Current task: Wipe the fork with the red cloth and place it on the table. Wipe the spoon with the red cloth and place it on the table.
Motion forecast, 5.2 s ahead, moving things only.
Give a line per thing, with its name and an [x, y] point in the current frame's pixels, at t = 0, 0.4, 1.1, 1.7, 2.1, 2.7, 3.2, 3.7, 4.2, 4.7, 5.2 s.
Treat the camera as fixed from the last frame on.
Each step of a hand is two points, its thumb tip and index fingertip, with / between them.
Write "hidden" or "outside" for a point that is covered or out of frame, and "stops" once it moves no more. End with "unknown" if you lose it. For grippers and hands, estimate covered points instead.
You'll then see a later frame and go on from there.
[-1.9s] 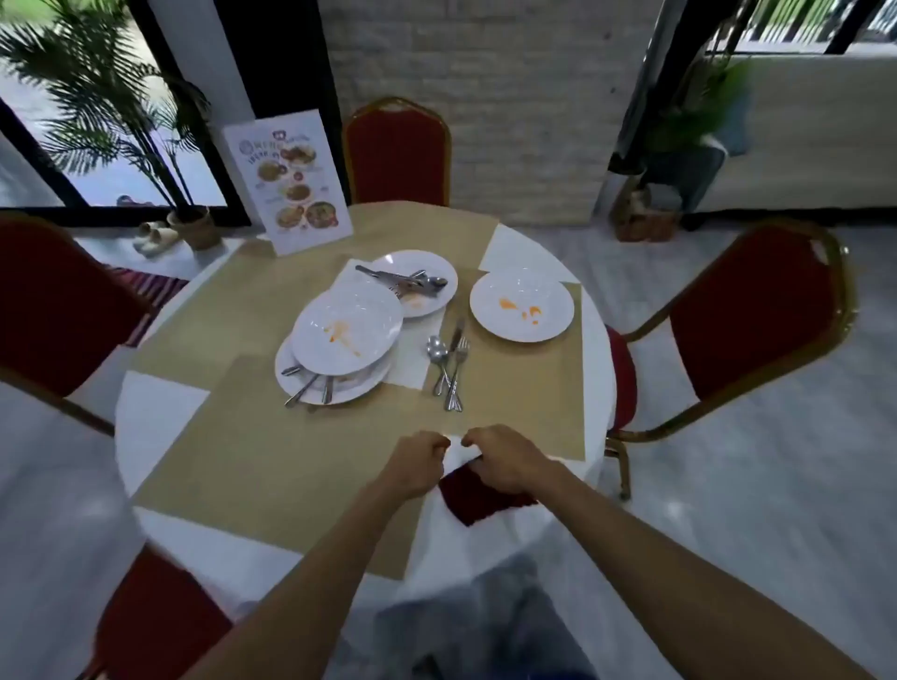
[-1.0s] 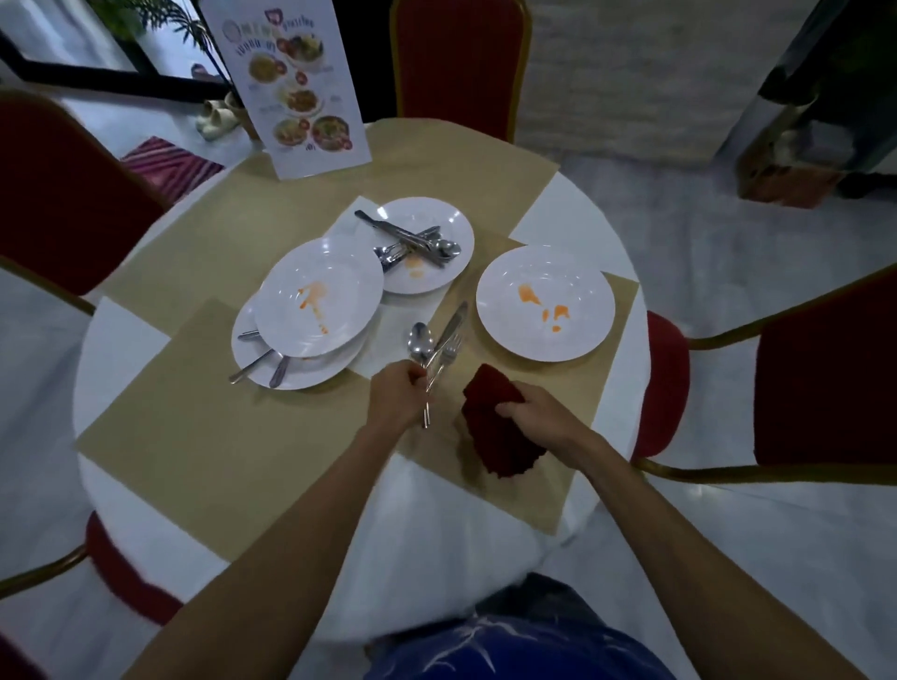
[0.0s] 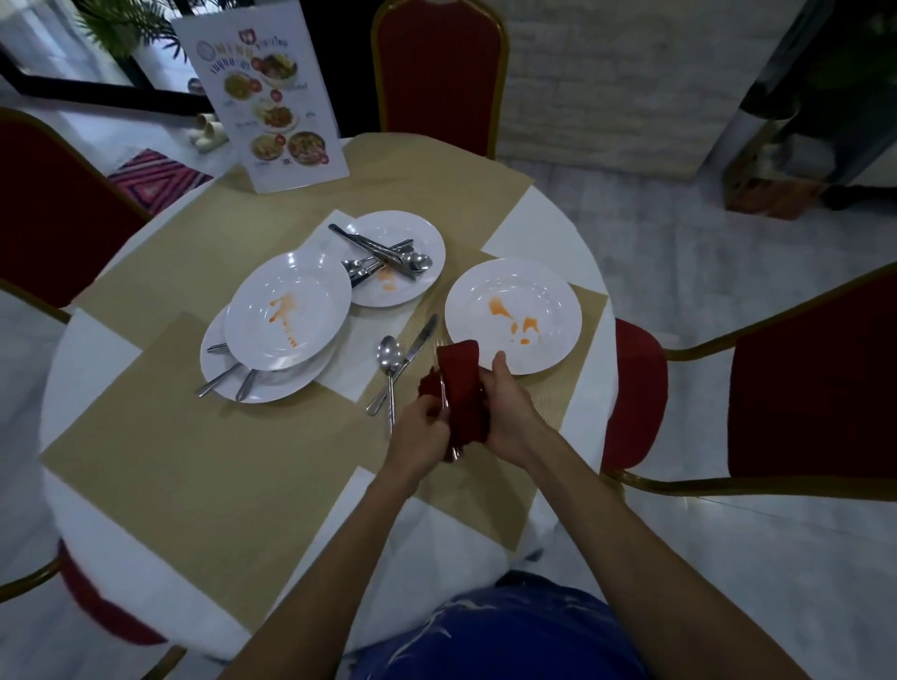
red cloth: [460, 394] [461, 390] [453, 402] [459, 452] [445, 464] [476, 465] [561, 439] [577, 451] [548, 443] [492, 410] [479, 407]
silver fork: [446, 402] [450, 417] [450, 450] [483, 503] [451, 472] [422, 403] [449, 394] [474, 398] [450, 400] stops
left hand: [449, 406]/[455, 418] [444, 426]/[453, 437] [448, 440]/[460, 441] [435, 408]/[435, 409] [422, 400]/[419, 407] [373, 363]/[378, 369] [468, 401]/[466, 405] [483, 410]/[484, 423] [487, 413]/[489, 432] [396, 398]/[384, 403] [382, 403]/[373, 407]
right hand: [500, 356]/[451, 373] [462, 373]/[453, 376] [448, 382]/[440, 380] [445, 415]/[435, 429] [439, 420]/[424, 437] [456, 432]/[453, 431] [553, 409]/[555, 418] [570, 422]/[569, 428] [536, 413]/[537, 421] [519, 359]/[494, 374] [509, 365]/[482, 372]

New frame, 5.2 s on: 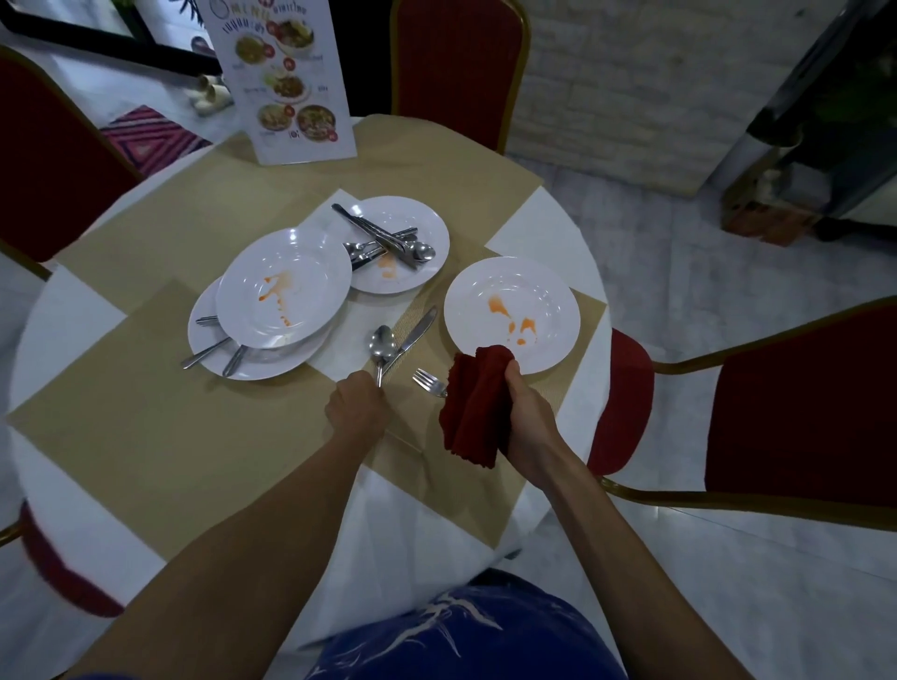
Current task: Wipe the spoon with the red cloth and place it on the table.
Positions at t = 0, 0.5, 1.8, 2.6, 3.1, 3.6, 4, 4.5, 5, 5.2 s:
red cloth: [475, 405] [486, 416] [440, 394] [475, 407] [489, 365] [454, 405] [462, 441] [476, 453] [562, 472] [562, 474]
silver spoon: [380, 356] [381, 359] [423, 401] [423, 415] [452, 398] [491, 473] [434, 416] [424, 421] [434, 438] [438, 440]
left hand: [374, 391]/[364, 394] [370, 393]/[365, 395] [433, 425]/[440, 423] [398, 413]/[397, 418] [435, 404]/[430, 413] [440, 378]/[441, 392] [414, 380]/[416, 406] [439, 425]/[443, 433] [438, 439]/[438, 449] [439, 438]/[444, 456]
right hand: [508, 365]/[480, 370] [513, 374]/[487, 384] [433, 365]/[424, 359] [457, 390]/[456, 365] [472, 354]/[474, 350] [439, 373]/[434, 395] [436, 418]/[432, 422] [455, 438]/[449, 429] [545, 449]/[541, 457] [546, 449]/[540, 457]

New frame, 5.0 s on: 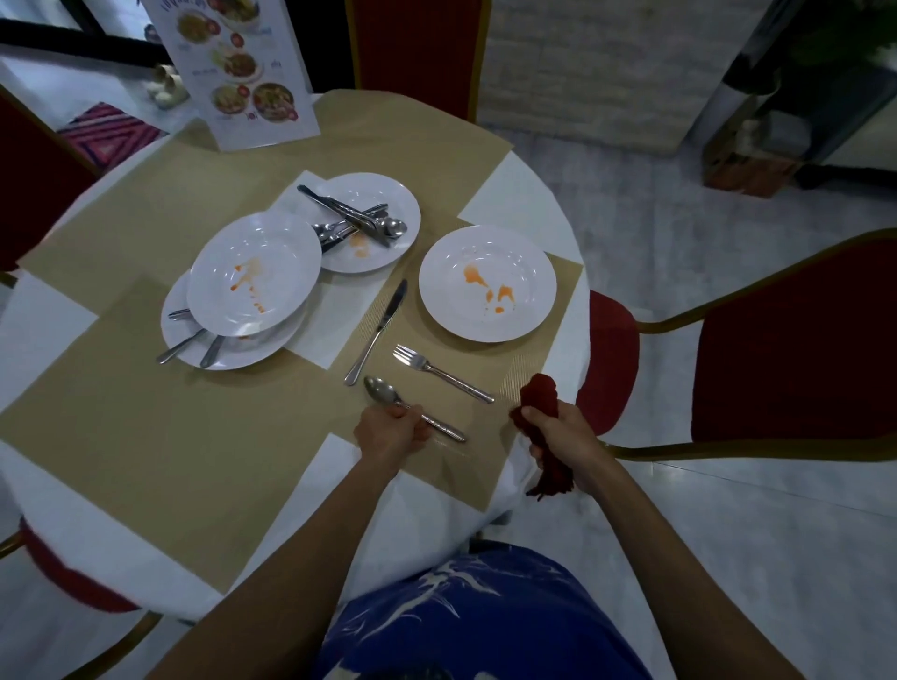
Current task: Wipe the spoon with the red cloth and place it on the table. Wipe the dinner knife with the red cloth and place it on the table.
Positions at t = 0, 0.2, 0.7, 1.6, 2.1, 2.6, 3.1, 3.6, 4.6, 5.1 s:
red cloth: [544, 432] [544, 434] [527, 436] [487, 406] [435, 384] [444, 366] [459, 369] [360, 440] [513, 406] [565, 374]
silver dinner knife: [377, 331] [377, 331] [377, 331] [364, 311] [402, 399] [359, 488] [283, 476] [272, 534] [465, 333] [490, 322]
left hand: [421, 412]/[422, 421] [422, 411]/[428, 428] [420, 416]/[431, 432] [359, 343]/[353, 360] [427, 431]/[439, 430] [391, 424]/[405, 438] [340, 430]/[354, 454] [332, 356]/[339, 371] [466, 359]/[468, 368] [465, 355]/[466, 356]
right hand: [526, 412]/[523, 420] [526, 412]/[522, 420] [509, 412]/[504, 423] [494, 370]/[469, 384] [437, 356]/[436, 350] [450, 346]/[446, 353] [485, 331]/[470, 340] [347, 404]/[331, 417] [497, 376]/[484, 385] [552, 344]/[544, 358]

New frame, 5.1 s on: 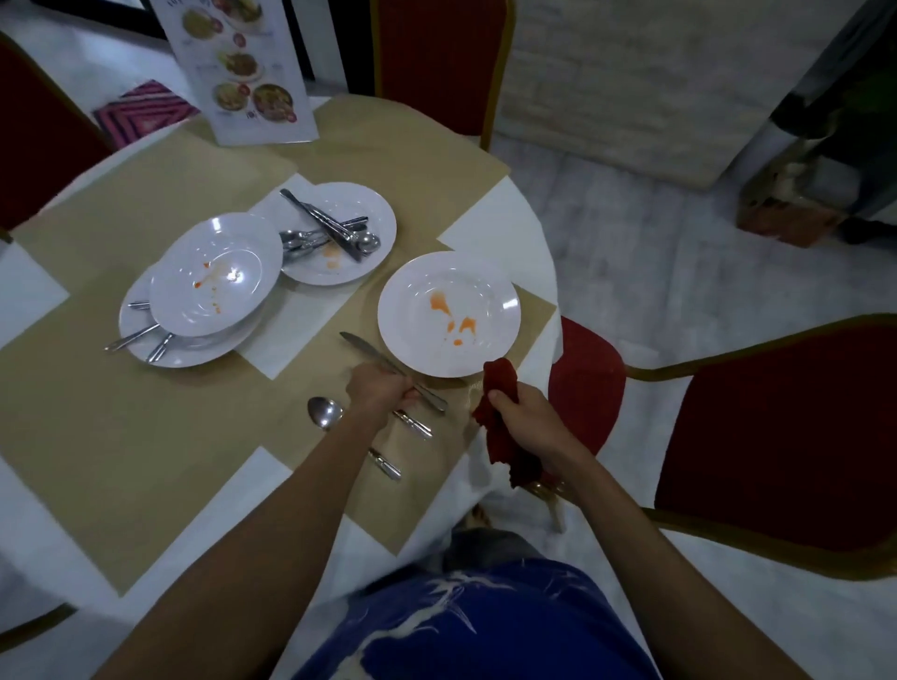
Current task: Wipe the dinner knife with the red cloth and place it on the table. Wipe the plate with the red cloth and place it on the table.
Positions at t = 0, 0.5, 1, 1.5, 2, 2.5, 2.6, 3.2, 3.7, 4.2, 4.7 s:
red cloth: [502, 423] [507, 411] [508, 396] [513, 364] [499, 266] [483, 319] [457, 339] [449, 272] [446, 299] [489, 277] [549, 280]
silver dinner knife: [394, 370] [407, 366] [426, 383] stops
white plate: [448, 314] [448, 314] [448, 314] [450, 313] [465, 311] [423, 314] [427, 317] [442, 306] [460, 266] [464, 345] [473, 282]
left hand: [410, 385]/[409, 388] [418, 379]/[424, 388] [414, 387]/[418, 394] [395, 325]/[386, 348] [391, 303]/[403, 299] [336, 291]/[360, 296] [338, 291]/[362, 300] [345, 275]/[374, 285] [358, 211]/[385, 229] [437, 229]/[432, 264] [408, 223]/[400, 225]
right hand: [493, 390]/[484, 403] [496, 378]/[486, 389] [496, 364]/[487, 375] [504, 319]/[508, 328] [508, 248]/[499, 268] [480, 342]/[468, 338] [454, 383]/[439, 377] [443, 289]/[443, 257] [439, 333]/[419, 292] [473, 271]/[489, 238] [530, 256]/[552, 252]

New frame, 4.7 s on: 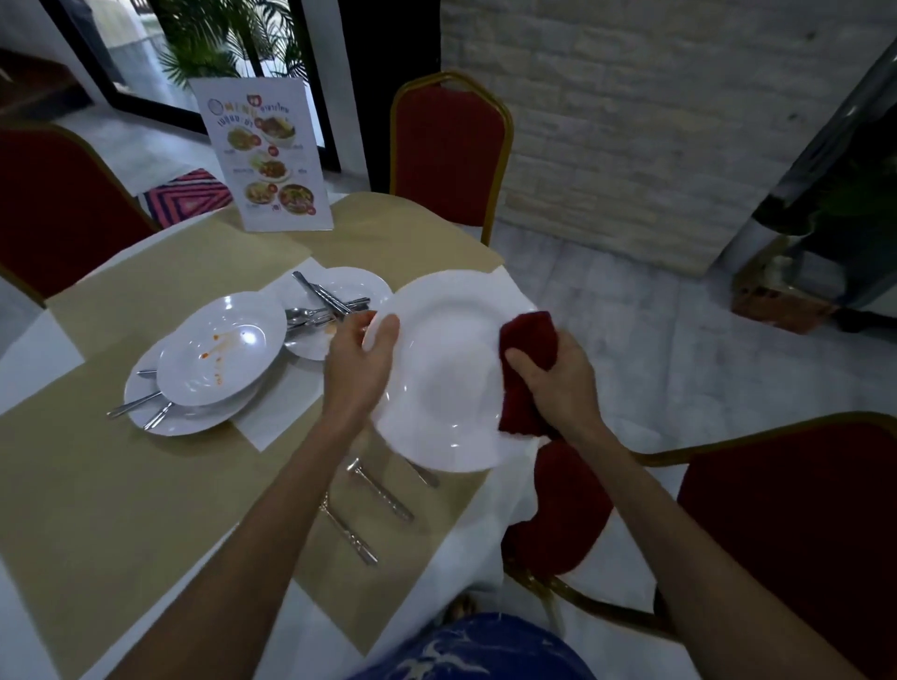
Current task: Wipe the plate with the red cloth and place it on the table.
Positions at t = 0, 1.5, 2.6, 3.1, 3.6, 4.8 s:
red cloth: [527, 372] [512, 392] [505, 385] [515, 377] [471, 373] [226, 436]
white plate: [455, 370] [455, 390] [449, 385] stops
left hand: [395, 317]/[390, 317] [389, 400]/[397, 397] [379, 387]/[387, 384] [383, 378]/[392, 389] [370, 380]/[378, 392] [187, 382]/[186, 379]
right hand: [509, 349]/[530, 345] [504, 371]/[520, 377] [498, 367]/[515, 372] [510, 349]/[528, 360] [464, 341]/[483, 347] [237, 383]/[242, 405]

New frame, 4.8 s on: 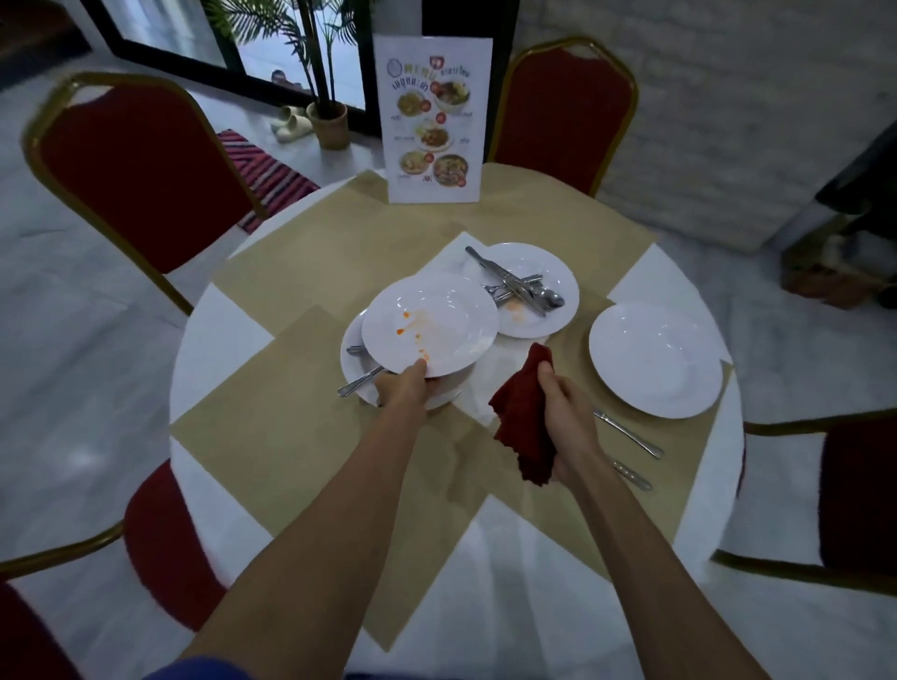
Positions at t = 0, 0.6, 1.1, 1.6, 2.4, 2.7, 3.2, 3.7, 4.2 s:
red cloth: [526, 415] [509, 360] [433, 424] [420, 435] [414, 442] [477, 393] [471, 404] [465, 463] [464, 407]
white deep plate: [429, 324] [469, 408] [464, 415] [456, 396] [460, 440] [482, 463] [462, 498] [440, 396] [420, 492]
left hand: [430, 361]/[409, 358] [388, 382]/[410, 382] [371, 368]/[401, 369] [368, 371]/[406, 374] [361, 378]/[390, 386] [388, 376]/[420, 385] [424, 369]/[443, 387] [357, 366]/[386, 397] [415, 349]/[421, 401]
right hand: [542, 363]/[528, 385] [510, 329]/[525, 342] [408, 451]/[396, 439] [404, 473]/[392, 460] [401, 465]/[389, 432] [458, 395]/[462, 374] [440, 409]/[443, 355] [477, 433]/[487, 452] [431, 410]/[465, 376]

